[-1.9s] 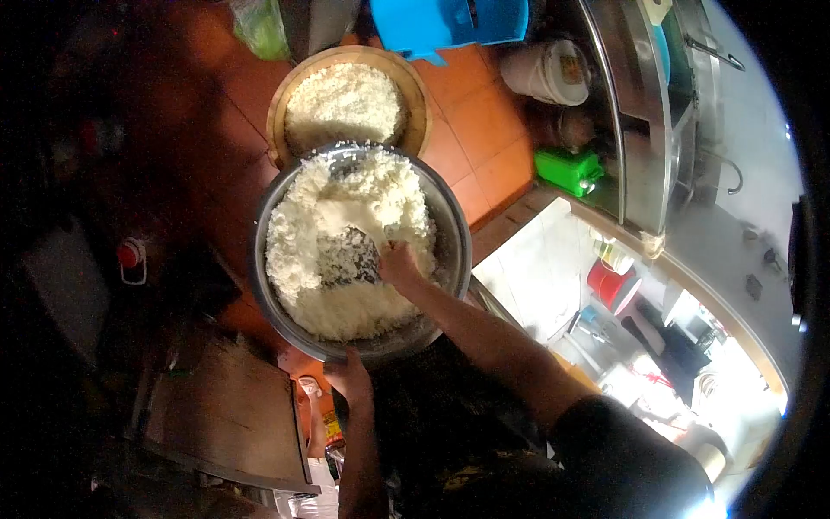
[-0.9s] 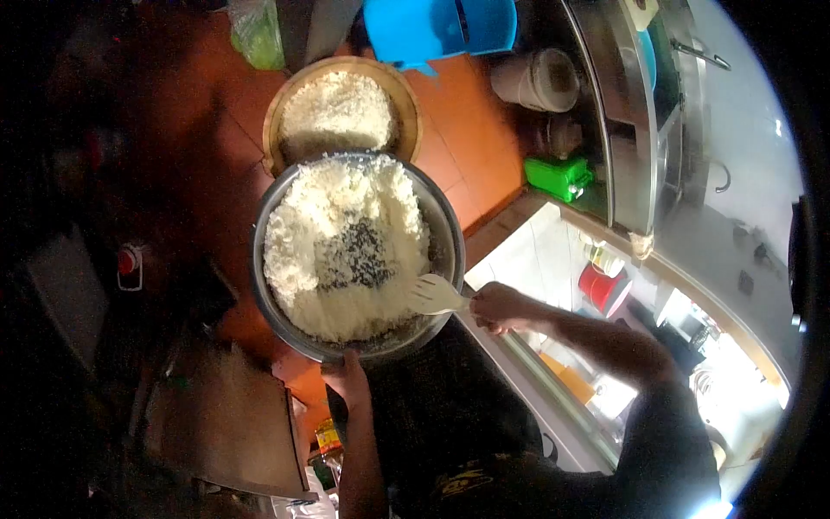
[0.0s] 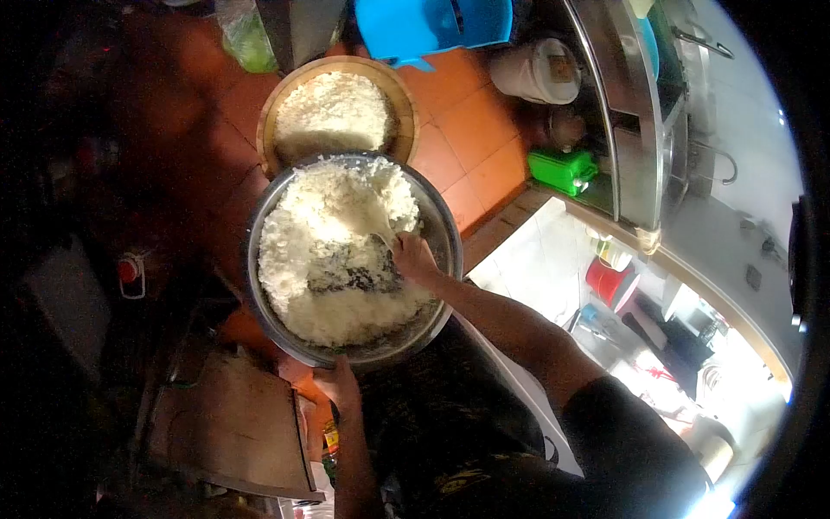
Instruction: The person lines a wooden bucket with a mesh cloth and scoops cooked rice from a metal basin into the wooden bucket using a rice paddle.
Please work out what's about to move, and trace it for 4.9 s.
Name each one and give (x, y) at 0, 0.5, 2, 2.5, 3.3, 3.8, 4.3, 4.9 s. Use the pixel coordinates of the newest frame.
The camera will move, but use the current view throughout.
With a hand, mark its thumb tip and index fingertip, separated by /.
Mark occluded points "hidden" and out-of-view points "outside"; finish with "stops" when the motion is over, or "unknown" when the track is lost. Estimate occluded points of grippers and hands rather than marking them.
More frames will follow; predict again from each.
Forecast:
white slotted rice paddle: (381, 223) (366, 201) (352, 204) (444, 246) (382, 214) (322, 324) (338, 246) (357, 196)
left hand: (334, 352)/(333, 367) (342, 355)/(337, 361) (350, 358)/(347, 371) (340, 356)/(338, 372) (342, 359)/(338, 362) (343, 362)/(340, 364) (346, 364)/(341, 367) (354, 362)/(343, 357)
right hand: (400, 255)/(404, 245) (378, 236)/(380, 231) (366, 216)/(366, 230) (461, 267)/(469, 265) (413, 231)/(415, 235) (343, 325)/(341, 336) (350, 261)/(352, 273) (378, 221)/(376, 234)

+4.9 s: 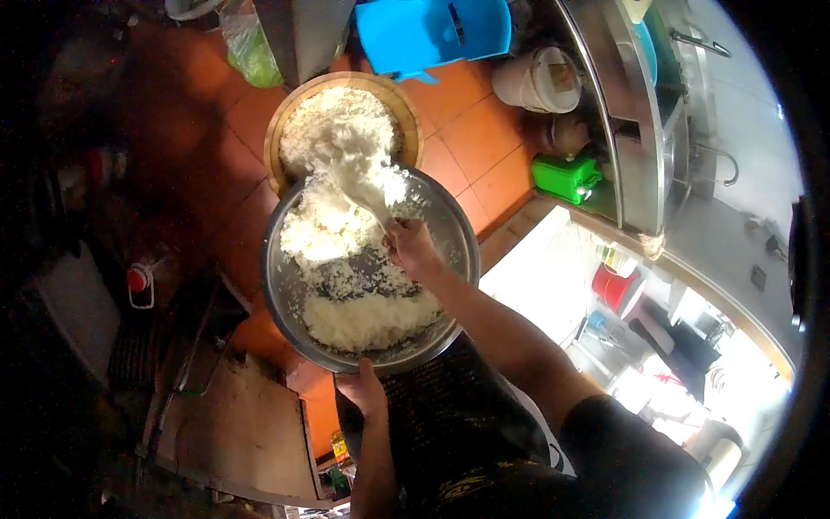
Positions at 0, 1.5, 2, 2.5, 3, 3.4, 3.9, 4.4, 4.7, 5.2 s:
white slotted rice paddle: (370, 200) (367, 198) (409, 260) (372, 207) (438, 270) (415, 312) (351, 307) (361, 226) (370, 203) (394, 262)
left hand: (364, 360)/(354, 354) (361, 358)/(354, 359) (360, 357)/(345, 355) (362, 356)/(350, 354) (359, 359)/(356, 364) (355, 359)/(353, 364) (361, 355)/(358, 357) (362, 356)/(357, 355) (363, 333)/(356, 331) (356, 340)/(348, 339)
right hand: (388, 223)/(387, 236) (385, 219)/(385, 232) (427, 283)/(431, 290) (385, 226)/(388, 237) (467, 272)/(475, 268) (440, 311)/(452, 320) (372, 316)/(382, 329) (374, 241)/(371, 250) (386, 230)/(388, 239) (415, 292)/(423, 288)

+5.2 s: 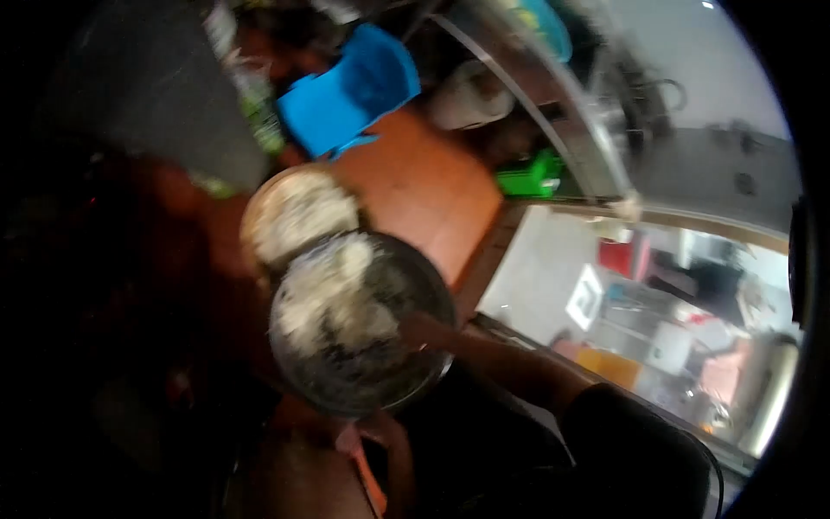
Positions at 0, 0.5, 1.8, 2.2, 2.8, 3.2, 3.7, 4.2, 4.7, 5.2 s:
large metal basin: (363, 324) (360, 324) (357, 328) (365, 322) (393, 243) (376, 232) (371, 267) (365, 315) (356, 324) (349, 331)
white slotted rice paddle: (379, 320) (332, 284) (377, 286) (410, 250) (529, 138) (570, 100) (600, 73) (396, 223) (366, 275) (365, 369)
left hand: (364, 396)/(358, 397) (367, 402)/(358, 405) (357, 401)/(359, 401) (356, 336)/(357, 336) (395, 224)/(393, 228) (392, 228)/(390, 231) (377, 265)/(374, 266) (373, 401)/(372, 406) (374, 398)/(369, 402) (373, 405)/(368, 401)
right hand: (405, 341)/(411, 335) (348, 294)/(347, 300) (403, 311)/(409, 303) (444, 253)/(442, 247) (621, 85)/(627, 85) (631, 93)/(632, 99) (605, 88)/(609, 87) (443, 226)/(431, 216) (394, 267)/(385, 257) (403, 370)/(391, 356)

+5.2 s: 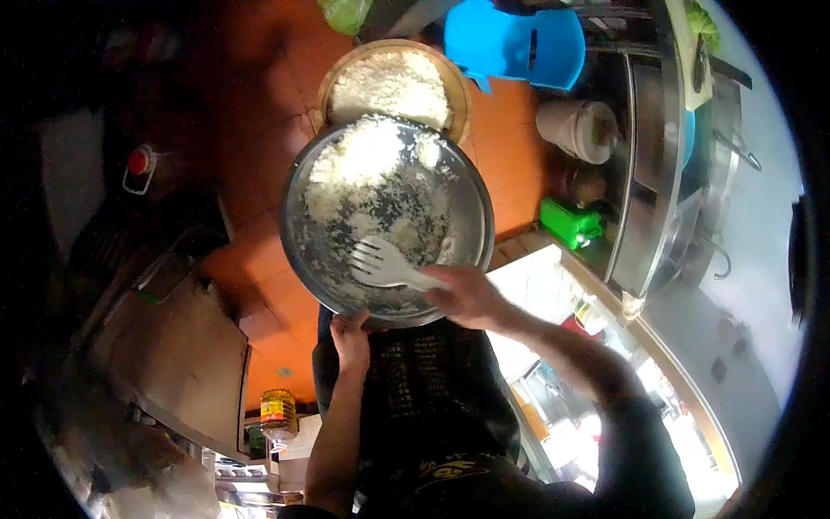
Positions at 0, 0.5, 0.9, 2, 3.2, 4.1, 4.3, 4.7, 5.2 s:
white slotted rice paddle: (389, 267) (416, 273) (383, 290) (439, 274) (327, 255) (365, 265) (352, 267) (354, 254) (357, 238)
left hand: (357, 309)/(352, 303) (360, 332)/(364, 323) (363, 328)/(363, 324) (354, 323)/(349, 315) (368, 310)/(349, 293) (373, 324)/(366, 304) (373, 322)/(365, 302) (377, 320)/(367, 308) (381, 319)/(371, 306)
right hand: (429, 294)/(423, 273) (447, 304)/(435, 281) (419, 331)/(409, 302) (489, 273)/(465, 262) (338, 316)/(341, 277) (383, 323)/(380, 280) (377, 320)/(369, 290) (299, 271)/(300, 265) (393, 246)/(392, 251)

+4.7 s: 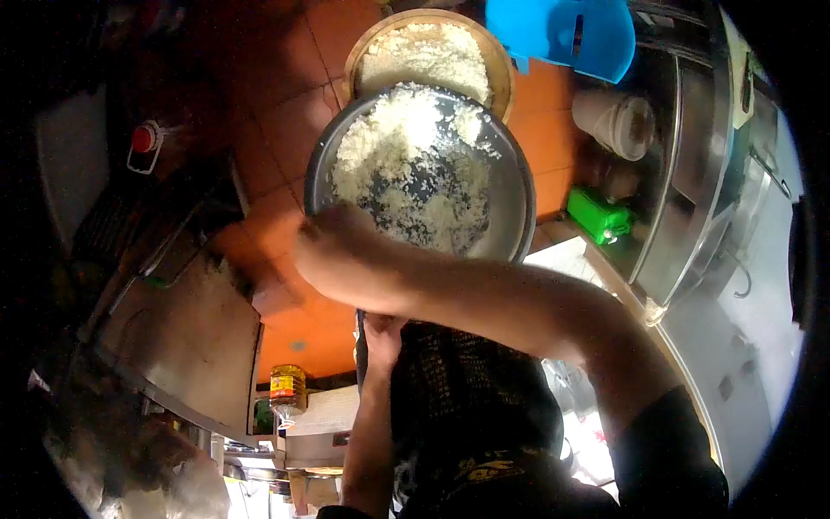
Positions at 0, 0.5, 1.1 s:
white slotted rice paddle: (387, 240) (390, 221) (387, 174)
right hand: (323, 260)/(325, 252) (431, 234)/(429, 238) (394, 199)/(390, 201)

